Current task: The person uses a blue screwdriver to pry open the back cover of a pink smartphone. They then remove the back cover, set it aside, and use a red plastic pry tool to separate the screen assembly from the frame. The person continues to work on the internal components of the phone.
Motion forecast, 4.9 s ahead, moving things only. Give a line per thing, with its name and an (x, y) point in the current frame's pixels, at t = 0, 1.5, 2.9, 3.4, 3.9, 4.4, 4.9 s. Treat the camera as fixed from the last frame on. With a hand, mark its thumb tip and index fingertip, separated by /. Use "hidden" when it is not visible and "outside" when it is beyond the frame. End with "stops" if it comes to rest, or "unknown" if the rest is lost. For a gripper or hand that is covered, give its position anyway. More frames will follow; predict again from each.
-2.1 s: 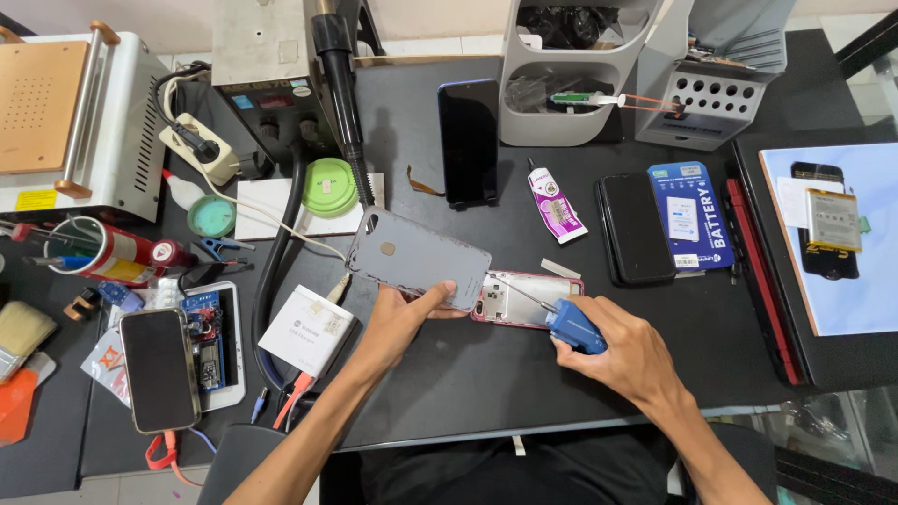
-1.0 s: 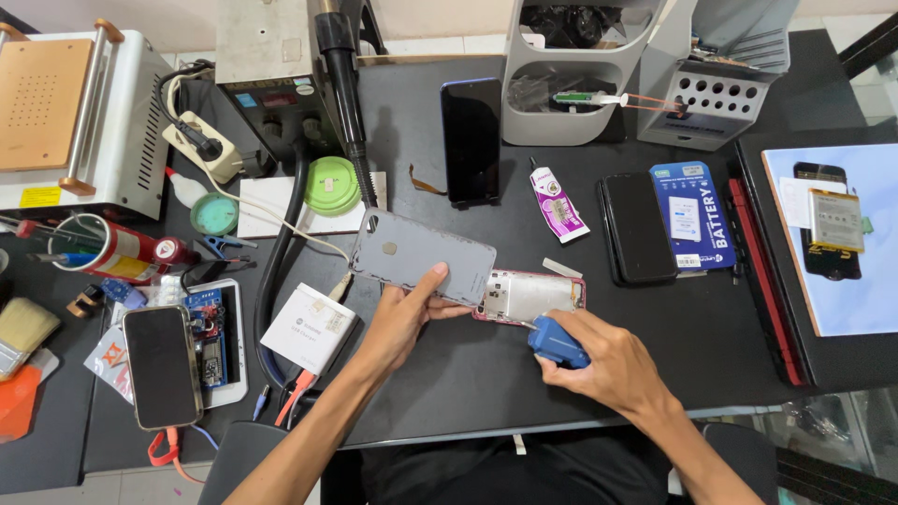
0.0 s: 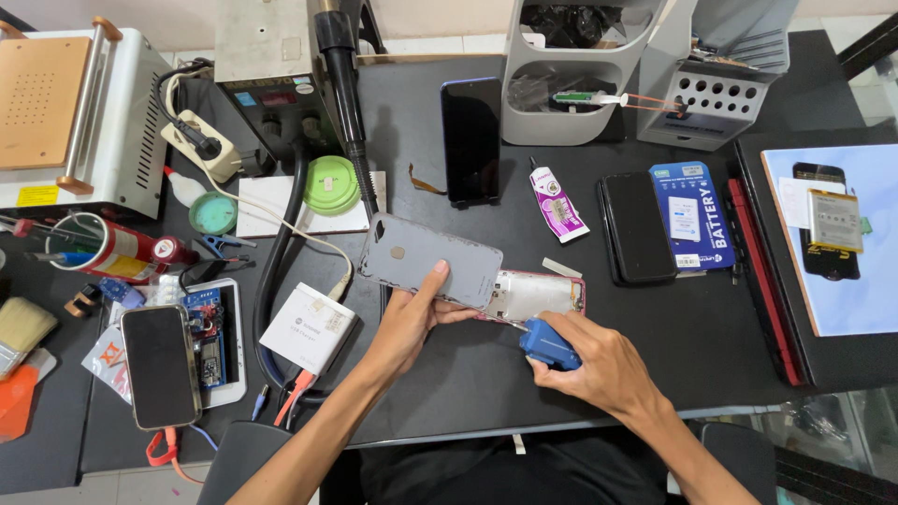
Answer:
grey phone back cover: (431, 261) (437, 262) (436, 261) (436, 261) (436, 261) (435, 262) (485, 320)
blue electric screwdriver: (549, 345) (543, 347) (542, 345) (543, 345) (542, 345) (541, 346) (590, 308)
left hand: (438, 265)/(465, 271) (447, 267)/(468, 266) (444, 264)/(471, 267) (446, 265)/(472, 266) (444, 264)/(473, 271) (444, 265)/(474, 268) (490, 329)/(481, 316)
right hand: (539, 366)/(543, 318) (534, 366)/(538, 322) (529, 367)/(536, 323) (531, 366)/(537, 321) (530, 368)/(537, 322) (530, 368)/(536, 322) (567, 324)/(578, 289)

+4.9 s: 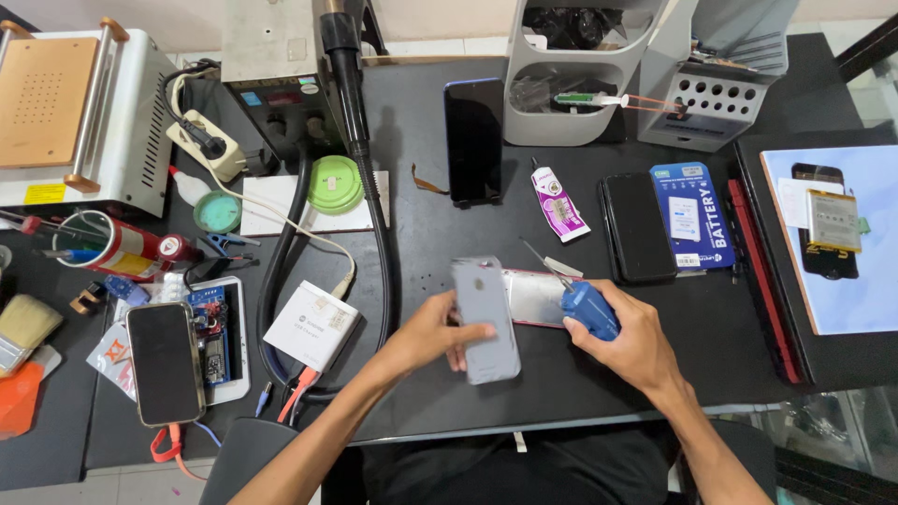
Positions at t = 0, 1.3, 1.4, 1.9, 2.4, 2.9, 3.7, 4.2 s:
grey phone back cover: (485, 320) (492, 318) (492, 318) (492, 318) (492, 318) (492, 318) (453, 247) (461, 251)
blue electric screwdriver: (589, 309) (573, 336) (573, 337) (582, 336) (633, 314) (606, 313) (578, 321) (575, 321)
left hand: (491, 329)/(482, 317) (482, 325)/(472, 312) (480, 322)/(469, 309) (470, 333)/(481, 312) (398, 279)/(397, 269) (450, 291)/(433, 278) (450, 266)/(465, 265) (445, 262)/(469, 275)
right hand: (566, 324)/(577, 289) (564, 361)/(560, 316) (563, 361)/(559, 317) (575, 364)/(570, 318) (611, 331)/(623, 286) (582, 330)/(599, 292) (558, 340)/(564, 296) (561, 339)/(568, 295)

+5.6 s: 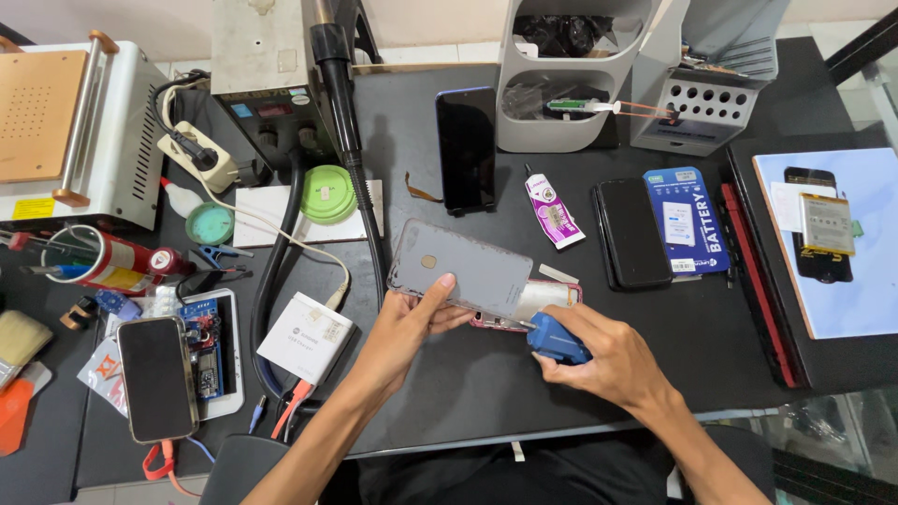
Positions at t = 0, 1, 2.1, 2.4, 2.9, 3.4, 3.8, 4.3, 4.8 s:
grey phone back cover: (460, 268) (448, 259) (447, 259) (436, 262) (462, 272) (468, 283) stops
blue electric screwdriver: (556, 339) (561, 340) (560, 342) (579, 331) (566, 335) (565, 339) (561, 344) stops
left hand: (447, 279)/(467, 285) (433, 271)/(455, 281) (432, 268)/(452, 269) (409, 265)/(445, 271) (438, 272)/(455, 271) (443, 279)/(457, 275) stops
right hand: (543, 360)/(546, 314) (549, 361)/(553, 313) (548, 363)/(551, 318) (562, 351)/(570, 303) (552, 355)/(554, 313) (553, 361)/(553, 316) stops

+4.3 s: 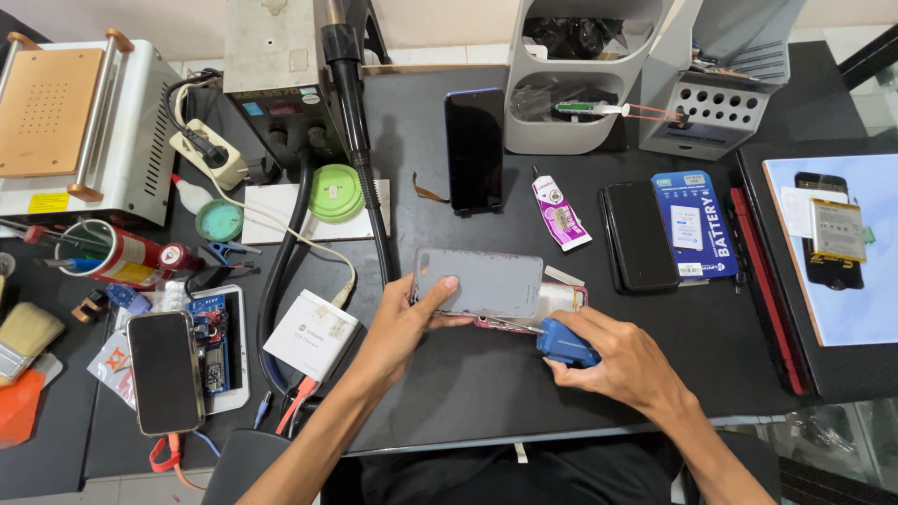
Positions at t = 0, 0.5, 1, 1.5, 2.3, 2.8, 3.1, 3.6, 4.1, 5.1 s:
grey phone back cover: (477, 283) (479, 285) (480, 284) (472, 282) (449, 263) stops
left hand: (451, 279)/(467, 277) (453, 279)/(469, 276) (454, 280)/(470, 276) (435, 273)/(454, 280) (453, 299)/(453, 257) (452, 298)/(452, 257) (449, 297)/(449, 256) (451, 298)/(451, 258) (452, 297)/(452, 259) (450, 297)/(446, 251)

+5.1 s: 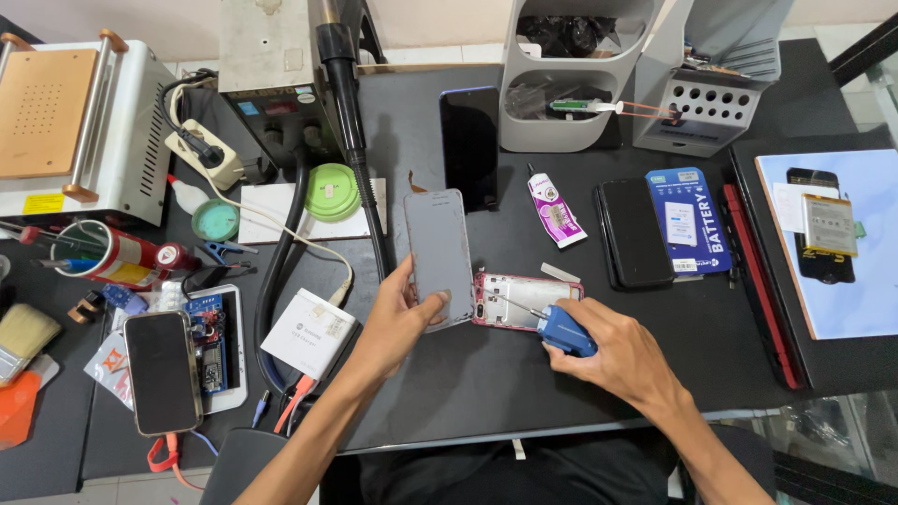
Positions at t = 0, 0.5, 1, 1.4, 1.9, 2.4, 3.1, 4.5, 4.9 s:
grey phone back cover: (439, 261) (432, 256) (416, 265) (417, 269) (403, 257) (408, 250) (421, 257) (454, 248) (450, 248)
blue electric screwdriver: (565, 331) (561, 336) (551, 337) (549, 336) (548, 339) (547, 339) (562, 345) (546, 362) (545, 362)
left hand: (447, 296)/(442, 249) (442, 290)/(437, 249) (444, 296)/(421, 247) (447, 295)/(435, 255) (434, 283)/(423, 247) (434, 278)/(427, 242) (398, 245)/(454, 267) (412, 229)/(480, 238) (405, 232)/(476, 238)
right hand: (551, 353)/(556, 305) (550, 356)/(556, 312) (532, 356)/(544, 316) (529, 353)/(542, 313) (530, 356)/(542, 315) (530, 357)/(542, 316) (543, 366)/(547, 315) (532, 383)/(533, 332) (532, 384)/(531, 335)

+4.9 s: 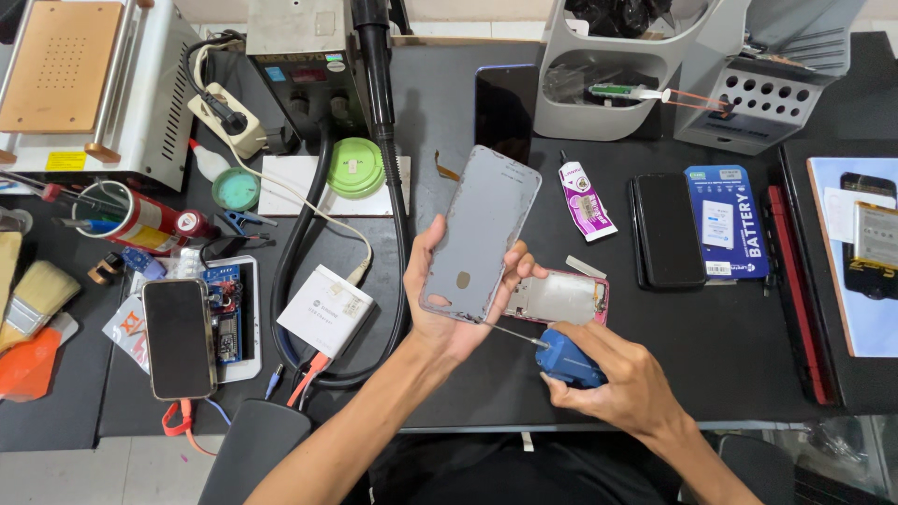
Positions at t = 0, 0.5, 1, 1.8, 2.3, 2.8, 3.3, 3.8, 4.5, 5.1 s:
grey phone back cover: (481, 234) (482, 235) (485, 239) (475, 235) (471, 233) (457, 229) (447, 229) (449, 229) (436, 218) (427, 242)
blue electric screwdriver: (568, 359) (570, 356) (566, 356) (572, 359) (574, 357) (572, 358) (573, 353) (559, 358) (573, 341) (581, 343)
left hand: (435, 215)/(509, 226) (437, 216)/(509, 228) (440, 221)/(512, 233) (427, 216)/(503, 233) (424, 218)/(495, 229) (412, 223)/(477, 235) (406, 227)/(477, 230) (407, 227)/(470, 233) (405, 226)/(461, 198) (482, 259)/(430, 193)
right hand: (553, 380)/(555, 330) (555, 377)/(559, 327) (551, 376)/(556, 326) (551, 377)/(557, 331) (558, 377)/(563, 327) (555, 377)/(559, 328) (556, 374)/(561, 322) (540, 376)/(545, 328) (550, 358)/(559, 323) (560, 356)/(574, 314)

